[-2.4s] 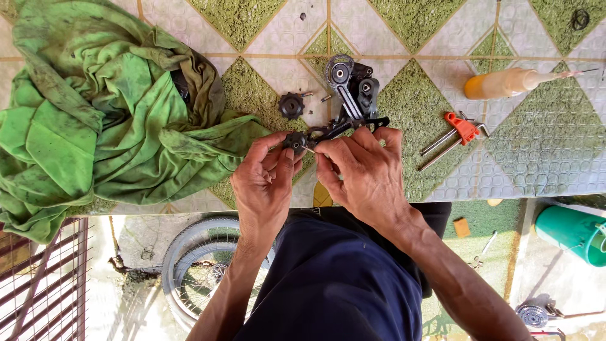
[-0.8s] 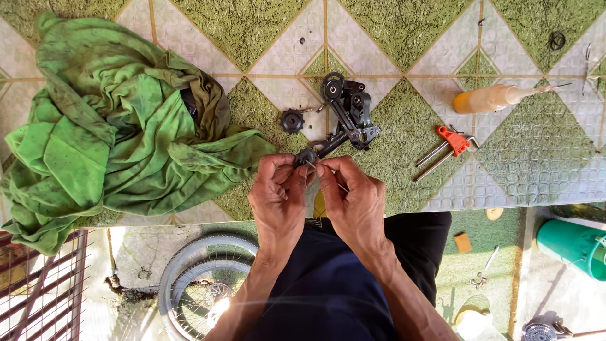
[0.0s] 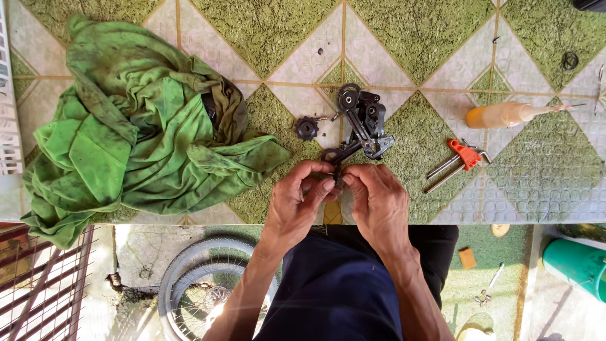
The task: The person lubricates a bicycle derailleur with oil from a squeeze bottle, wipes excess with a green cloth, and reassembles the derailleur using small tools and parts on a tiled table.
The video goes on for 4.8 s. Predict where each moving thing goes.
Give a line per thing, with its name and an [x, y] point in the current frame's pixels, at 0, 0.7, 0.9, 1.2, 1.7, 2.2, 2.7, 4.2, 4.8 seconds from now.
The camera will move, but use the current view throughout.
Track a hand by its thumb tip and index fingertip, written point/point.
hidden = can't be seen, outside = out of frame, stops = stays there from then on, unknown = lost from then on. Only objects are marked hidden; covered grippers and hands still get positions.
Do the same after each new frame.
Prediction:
black jockey wheel: [337, 175] [322, 168] [328, 172] [327, 175] [324, 173] [311, 168] [339, 182] [403, 159] [403, 159]
black jockey wheel: [306, 128] [306, 128] [306, 128] [306, 128] [306, 128] [306, 128] [306, 128] [306, 132] [329, 156]
left hand: [330, 183]/[330, 173] [327, 186]/[321, 158] [329, 190]/[325, 159] [327, 191]/[324, 162] [325, 189]/[322, 164] [315, 183]/[305, 167] [332, 182]/[331, 175] [312, 138]/[304, 128] [318, 173]/[320, 151]
right hand: [346, 178]/[349, 173] [343, 177]/[341, 174] [344, 176]/[343, 172] [336, 174]/[336, 169] [333, 174]/[334, 168] [327, 185]/[335, 158] [339, 197]/[347, 164] [372, 187]/[377, 175] [331, 171]/[342, 164]

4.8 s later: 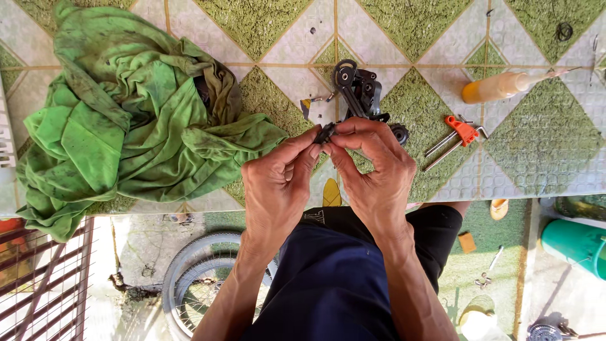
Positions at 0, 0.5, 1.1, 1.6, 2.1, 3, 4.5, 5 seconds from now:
black rear derailleur: [359, 92] [359, 92] [360, 92] [378, 108] [374, 133] [346, 140] [326, 140] [330, 139]
black jockey wheel: [325, 134] [340, 153] [407, 131] [432, 128] [381, 128] [343, 125] [304, 137] [309, 137]
derailleur cage plate: [339, 133] [339, 133] [339, 133] hidden hidden hidden [357, 114] [394, 84]
left hand: [314, 150]/[315, 128] [325, 160]/[331, 146] [358, 73]/[337, 80] [384, 106]/[377, 82] [375, 130]/[382, 107] [339, 133]/[340, 115] [307, 138]/[296, 128] [312, 139]/[304, 118]
right hand: [327, 146]/[337, 138] [336, 157]/[340, 137] [410, 139]/[415, 123] [442, 133]/[448, 117] [396, 133]/[404, 120] [355, 127]/[361, 113] [371, 126]/[383, 113] [422, 97]/[412, 89]

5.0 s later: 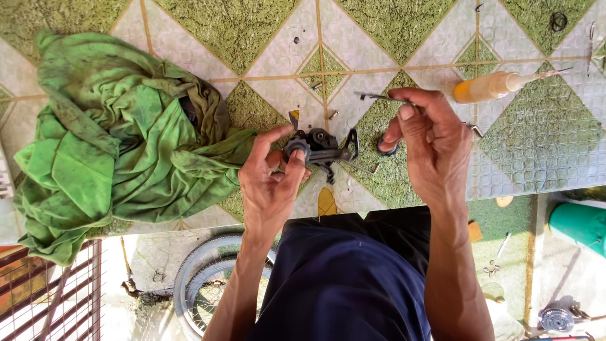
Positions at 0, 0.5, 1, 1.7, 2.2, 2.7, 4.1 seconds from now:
black jockey wheel: [296, 151] [303, 158] [307, 158] [307, 158] hidden hidden hidden
derailleur cage plate: [377, 97] [357, 125] [337, 156] [333, 152] [340, 156] [347, 167] [339, 167]
small pulley bolt: [316, 86] [316, 86] [316, 86] [316, 86] [329, 86] [331, 90] hidden
left hand: [299, 155]/[289, 134] [308, 161]/[310, 141] [307, 165]/[310, 139] [309, 165]/[312, 139] [316, 168]/[319, 146] [312, 166]/[314, 144] [308, 177]/[318, 143]
right hand: [405, 110]/[395, 100] [378, 143]/[377, 136] [363, 139]/[349, 140] [359, 137]/[337, 137] [334, 91]/[329, 81] [335, 90]/[339, 84] [325, 172]/[332, 162]

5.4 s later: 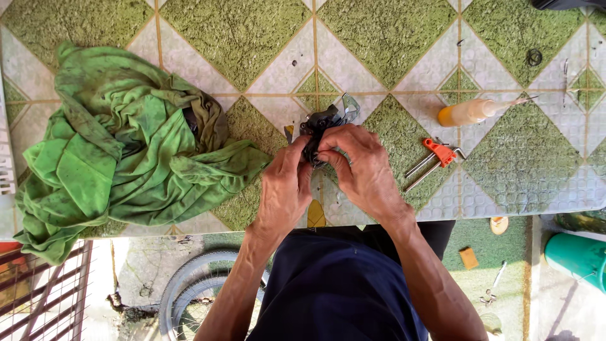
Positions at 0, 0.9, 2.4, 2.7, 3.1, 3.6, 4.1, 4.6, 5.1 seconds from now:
black rear derailleur: [324, 126] [325, 123] [324, 127] [324, 127] [324, 127] [324, 127] [310, 135] [338, 170] [335, 172]
black jockey wheel: hidden hidden [333, 178] [330, 172] [321, 159] [358, 139] [363, 135] [343, 152] [340, 152]
derailleur cage plate: hidden hidden [351, 179] [351, 171] [357, 168] [364, 166] [375, 147] [374, 164] [369, 166]
left hand: [308, 163]/[306, 135] [310, 141]/[303, 134] [323, 187]/[329, 166] [331, 183]/[330, 164] [311, 170]/[322, 165] [321, 170]/[306, 111] [323, 147]/[308, 114] [349, 171]/[338, 151] [344, 170]/[334, 157]
right hand: [322, 154]/[325, 146] [321, 158]/[328, 150] [331, 190]/[337, 159] [335, 178]/[348, 158] [332, 180]/[328, 157] [368, 159]/[368, 138] [373, 156]/[374, 137] [355, 167]/[357, 144] [351, 171]/[352, 147]

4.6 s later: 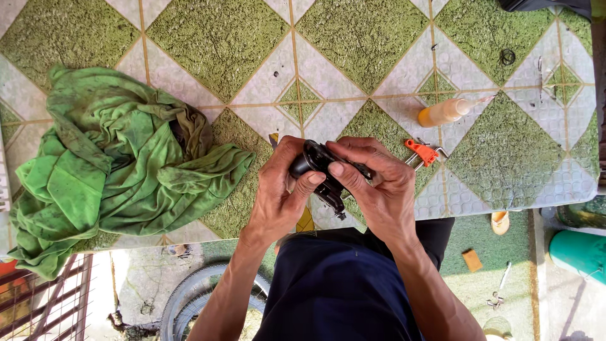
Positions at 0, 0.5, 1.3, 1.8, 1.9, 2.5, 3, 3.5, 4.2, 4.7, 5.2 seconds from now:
black rear derailleur: [316, 172] [314, 175] [285, 193] [280, 194] [280, 193] [275, 200] [276, 203] [276, 205] [292, 199] [302, 200] [302, 197]
derailleur cage plate: [350, 165] [345, 167] [305, 205] [296, 210] [296, 209] [294, 213] [293, 217] [290, 217] [304, 210] [310, 203] [310, 202]
thin silver hex key: [327, 185] [327, 185] [327, 185] [327, 185] [319, 163] [306, 168] [300, 170] [301, 173] [305, 166] stops
left hand: [326, 173]/[316, 155] [321, 172]/[314, 161] [301, 176]/[294, 162] [286, 178]/[287, 167] [283, 176]/[285, 166] [280, 181]/[284, 170] [285, 182]/[287, 174] [282, 182]/[291, 175] [284, 165]/[305, 165] [291, 160]/[309, 152] [290, 155]/[309, 153]
right hand: [332, 169]/[333, 147] [329, 173]/[328, 150] [310, 185]/[302, 171] [331, 181]/[337, 177] [327, 182]/[337, 178] [338, 179]/[332, 170] [339, 178]/[333, 169] [341, 178]/[335, 168] [343, 167]/[331, 168] [331, 165]/[327, 166] [333, 168]/[327, 168]

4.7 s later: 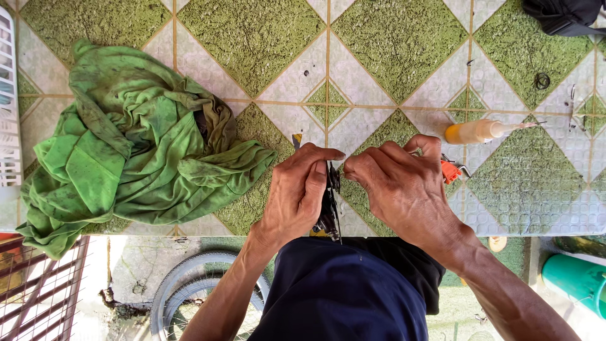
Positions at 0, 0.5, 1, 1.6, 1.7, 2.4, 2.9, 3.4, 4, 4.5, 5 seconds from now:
black rear derailleur: [327, 204] [326, 201] [327, 200] [309, 196] [300, 193] [267, 176] [281, 193] [296, 183] [331, 196] [338, 195] [337, 198]
derailleur cage plate: [334, 208] [334, 207] [334, 206] [320, 206] [311, 203] [286, 149] [305, 175] [310, 177] [340, 201] stops
thin silver hex key: [341, 167] [341, 167] [347, 161] [355, 152] [360, 151] [344, 107] [404, 110] [436, 103] [413, 197] [402, 185] [396, 200]
left hand: [320, 162]/[338, 155] [320, 157]/[337, 156] [320, 152]/[336, 161] [295, 148]/[320, 164] [283, 141]/[310, 159] [228, 138]/[262, 143] [254, 133]/[271, 148] [263, 118]/[282, 135] [304, 129]/[334, 158] [320, 129]/[340, 159] [337, 134]/[347, 161]
right hand: [358, 171]/[355, 172] [360, 174]/[354, 174] [353, 179]/[353, 173] [364, 178]/[358, 163] [374, 178]/[365, 164] [354, 131]/[359, 123] [368, 138]/[377, 128] [441, 116]/[427, 106] [430, 183]/[423, 182] [411, 182]/[408, 178] [409, 199]/[403, 200]

